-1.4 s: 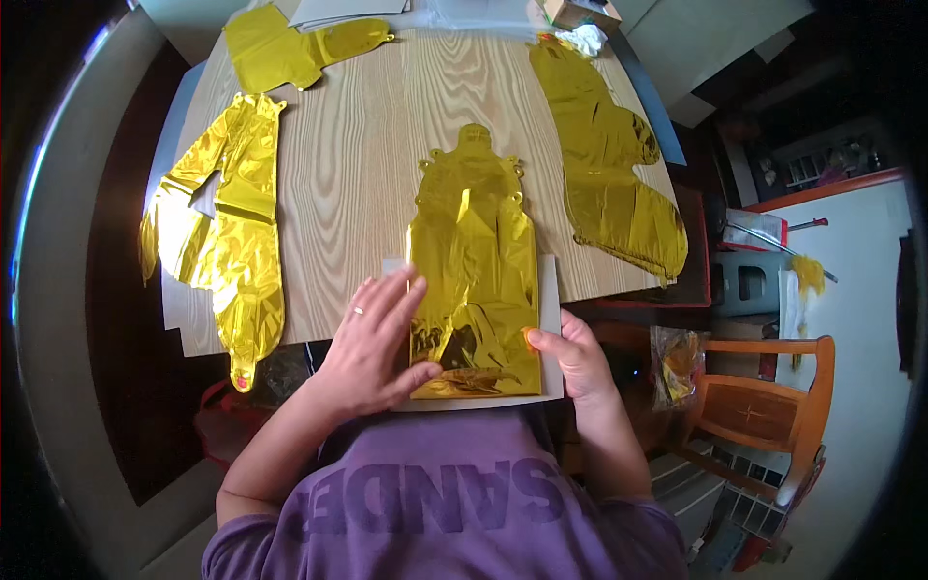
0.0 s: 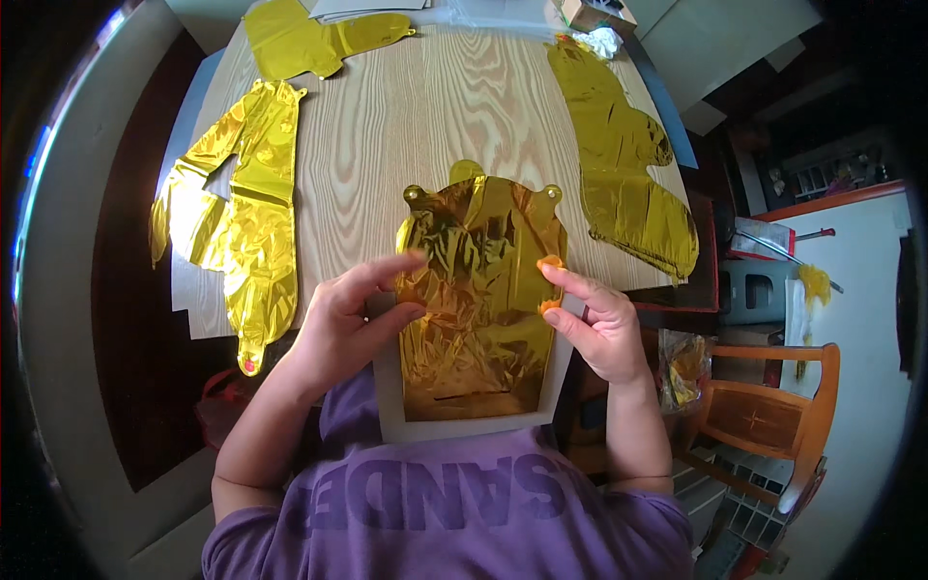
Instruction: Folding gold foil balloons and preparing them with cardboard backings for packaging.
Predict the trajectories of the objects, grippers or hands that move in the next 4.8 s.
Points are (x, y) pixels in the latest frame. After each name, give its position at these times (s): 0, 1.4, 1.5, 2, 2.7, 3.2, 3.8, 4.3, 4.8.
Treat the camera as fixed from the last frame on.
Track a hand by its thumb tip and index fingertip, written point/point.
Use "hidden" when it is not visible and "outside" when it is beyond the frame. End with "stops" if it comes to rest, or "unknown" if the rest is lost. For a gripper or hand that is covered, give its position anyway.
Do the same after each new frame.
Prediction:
folded gold foil balloon: (476, 297) (472, 299) (472, 272) (478, 248) (473, 248) (473, 248) (474, 250) (474, 267) (471, 262)
gray cardboard backing sheet: (473, 362) (471, 323) (471, 294) (475, 268) (471, 265) (471, 265) (471, 265) (475, 282) (472, 277)
left hand: (409, 316)/(417, 256) (400, 233)/(387, 250) (409, 217)/(397, 231) (489, 253)/(483, 181) (479, 246)/(469, 177) (487, 269)/(465, 195) (471, 222)/(471, 182) (467, 218)/(462, 200) (462, 200)/(435, 183)
right hand: (548, 314)/(546, 272) (539, 236)/(534, 239) (524, 218)/(524, 222) (523, 195)/(533, 188) (473, 352)/(490, 276) (473, 353)/(493, 272) (546, 313)/(578, 291) (535, 315)/(531, 308) (536, 302)/(532, 303)

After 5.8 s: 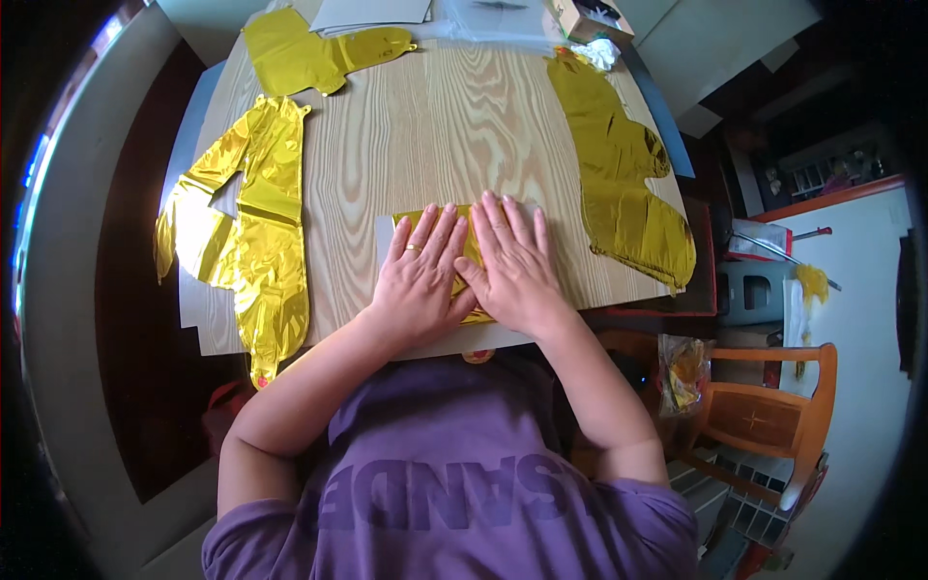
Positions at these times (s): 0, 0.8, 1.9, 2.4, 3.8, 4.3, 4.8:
folded gold foil balloon: (464, 265) (464, 265) (476, 267) (470, 269) (473, 231) (465, 228) (458, 226)
gray cardboard backing sheet: (465, 281) (465, 281) (478, 304) (483, 309) (671, 256) (460, 157) (441, 205)
left hand: (473, 287)/(459, 220) (480, 285)/(439, 213) (467, 257)/(448, 208) (458, 305)/(460, 222) (425, 265)/(436, 243) (424, 270)/(429, 245) (425, 276)/(431, 237)
right hand: (458, 261)/(483, 203) (470, 263)/(496, 201) (547, 342)/(535, 340) (554, 344)/(542, 342) (724, 305)/(709, 278) (544, 189)/(554, 194) (536, 178)/(544, 180)

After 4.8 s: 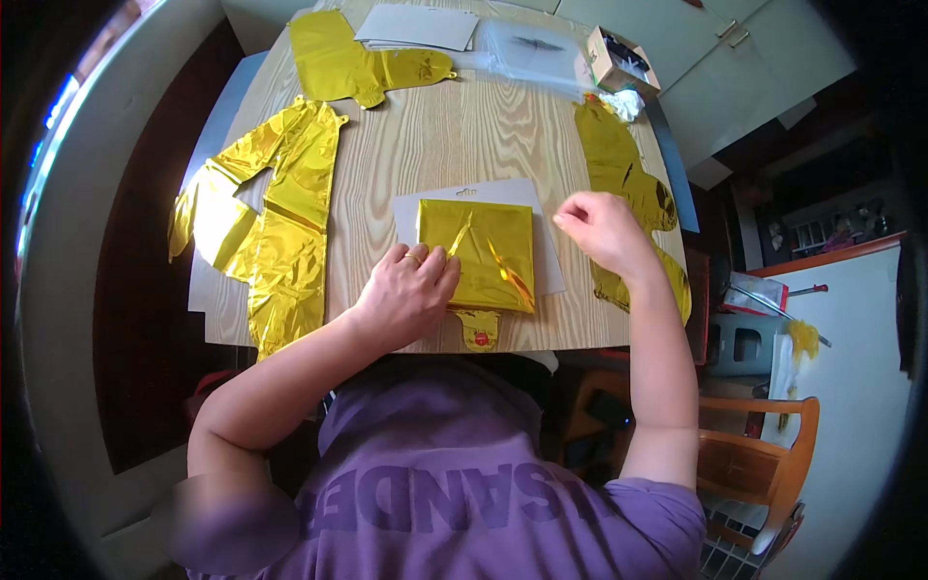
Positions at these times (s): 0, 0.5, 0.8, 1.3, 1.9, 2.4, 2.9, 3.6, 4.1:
folded gold foil balloon: (477, 257) (480, 254) (475, 259) (474, 273) (477, 290) (470, 283) (460, 280) (464, 277) (471, 273)
left hand: (439, 299)/(451, 263) (418, 214)/(432, 184) (413, 206)/(430, 187) (419, 217)/(428, 202) (424, 241)/(428, 221) (416, 229)/(423, 221) (408, 228)/(416, 220) stops
right hand: (555, 221)/(562, 224) (548, 200)/(539, 194) (536, 209)/(529, 206) (526, 223)/(527, 217) (526, 240)/(529, 230) (519, 232)/(519, 227) (524, 231)/(517, 227) (517, 223)/(511, 225) (516, 216)/(514, 224)

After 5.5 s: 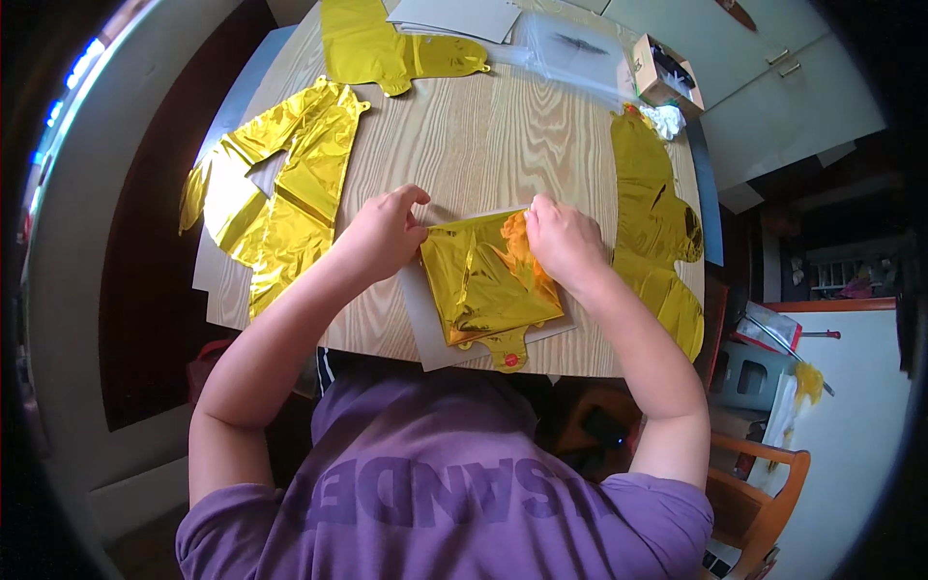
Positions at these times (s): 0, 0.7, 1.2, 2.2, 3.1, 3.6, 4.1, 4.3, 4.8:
folded gold foil balloon: (487, 278) (486, 279) (486, 280) (483, 282) (480, 284) (481, 288) (483, 291) (483, 291) (475, 295)
left hand: (419, 230)/(424, 199) (415, 238)/(415, 229) (415, 233)/(412, 237) (419, 232)/(416, 245) (418, 231)/(407, 252) (418, 240)/(397, 249) (464, 317)/(453, 242) (464, 321)/(446, 246) (471, 339)/(445, 248)
right hand: (531, 211)/(542, 216) (531, 212)/(542, 219) (531, 214)/(543, 220) (528, 222)/(539, 223) (526, 229)/(536, 228) (530, 230)/(534, 230) (523, 228)/(535, 230) (526, 226)/(537, 225) (486, 296)/(504, 230)

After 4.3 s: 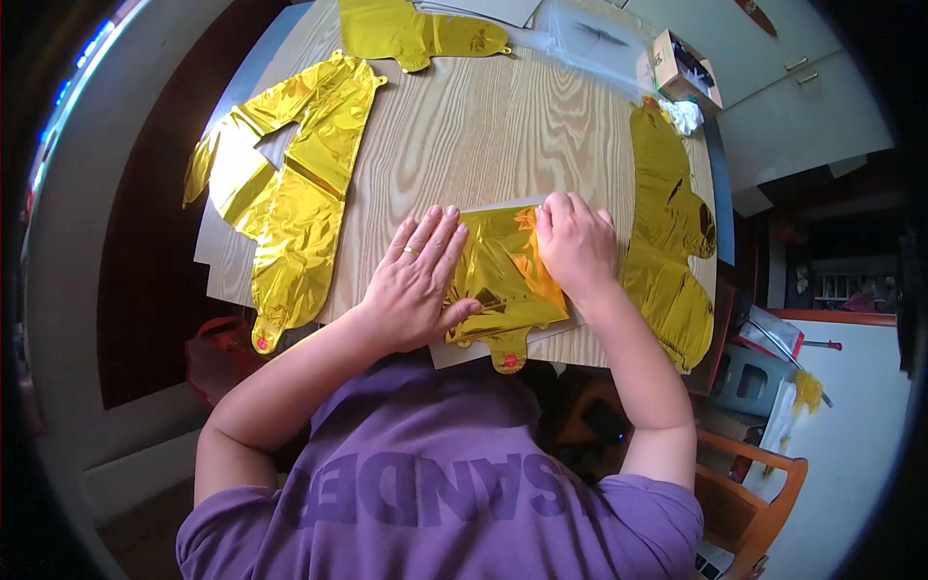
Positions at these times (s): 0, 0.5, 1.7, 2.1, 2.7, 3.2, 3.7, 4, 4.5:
left hand: (475, 304)/(460, 226) (482, 323)/(459, 227) (465, 295)/(483, 196) (475, 280)/(486, 196) (493, 282)/(494, 199) (528, 299)/(561, 237) (524, 299)/(563, 224) (472, 205)/(490, 167) (444, 197)/(458, 177)
right hand: (543, 210)/(554, 210) (499, 279)/(521, 212) (548, 338)/(562, 297) (538, 325)/(541, 299) (531, 331)/(544, 309) (506, 349)/(538, 309) (552, 278)/(571, 241) (519, 263)/(553, 219) (513, 267)/(554, 217)

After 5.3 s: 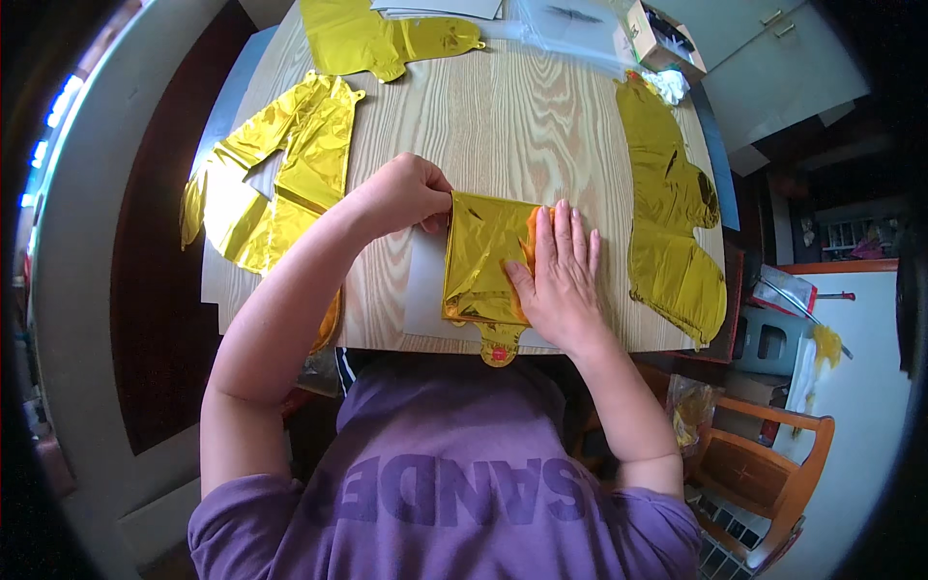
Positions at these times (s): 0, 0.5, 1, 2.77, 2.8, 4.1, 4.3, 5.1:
left hand: (449, 202)/(444, 207) (451, 196)/(449, 207) (443, 190)/(441, 209) (472, 282)/(445, 193) (485, 276)/(451, 187) (433, 209)/(444, 179) (440, 206)/(448, 196) (442, 206)/(451, 202)

